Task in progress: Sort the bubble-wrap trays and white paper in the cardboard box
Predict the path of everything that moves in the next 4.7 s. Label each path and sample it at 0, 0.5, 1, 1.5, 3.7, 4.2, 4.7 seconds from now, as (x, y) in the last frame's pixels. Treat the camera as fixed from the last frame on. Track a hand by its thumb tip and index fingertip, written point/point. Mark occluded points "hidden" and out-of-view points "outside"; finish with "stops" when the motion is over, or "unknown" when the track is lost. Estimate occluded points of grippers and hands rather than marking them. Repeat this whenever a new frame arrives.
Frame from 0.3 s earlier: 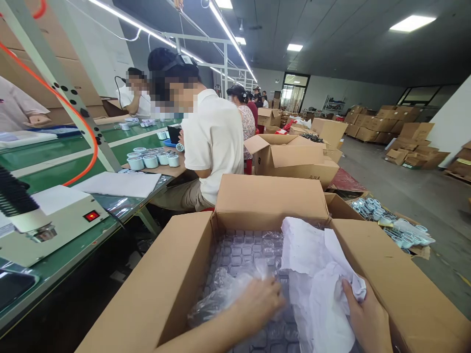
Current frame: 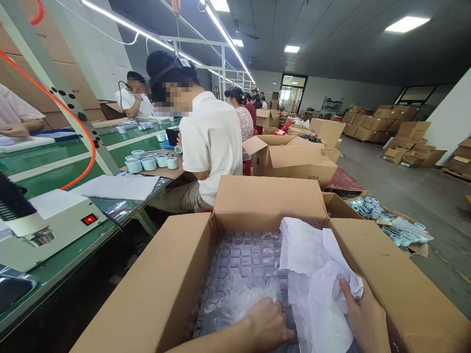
crumpled clear plastic wrap: (239, 299) (237, 298) (238, 299) (239, 298) hidden (247, 294) (228, 284)
crumpled white paper: (318, 278) (319, 279) (317, 277) (316, 279) hidden hidden (307, 255)
left hand: (282, 337)/(283, 339) (282, 327)/(281, 323) (276, 329)/(283, 324) (276, 331)/(275, 334) unknown

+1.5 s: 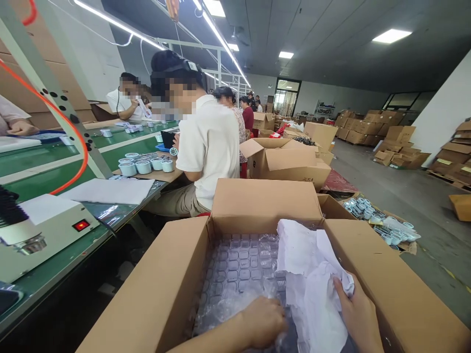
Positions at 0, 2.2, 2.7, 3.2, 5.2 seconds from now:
crumpled clear plastic wrap: (237, 302) hidden (244, 297) (225, 288) (236, 284)
crumpled white paper: (312, 278) hidden hidden (303, 256) (309, 256)

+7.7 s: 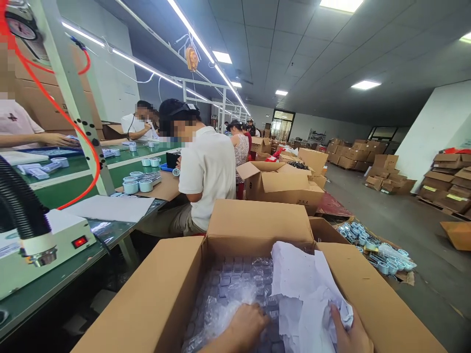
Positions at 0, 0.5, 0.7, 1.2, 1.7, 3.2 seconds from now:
crumpled clear plastic wrap: (228, 306) (223, 309) (227, 309) (228, 311) (217, 298) hidden
left hand: (258, 329)/(264, 328) (257, 328)/(259, 325) (260, 330)/(263, 330) (258, 325)/(266, 321) (263, 309)/(261, 294) unknown

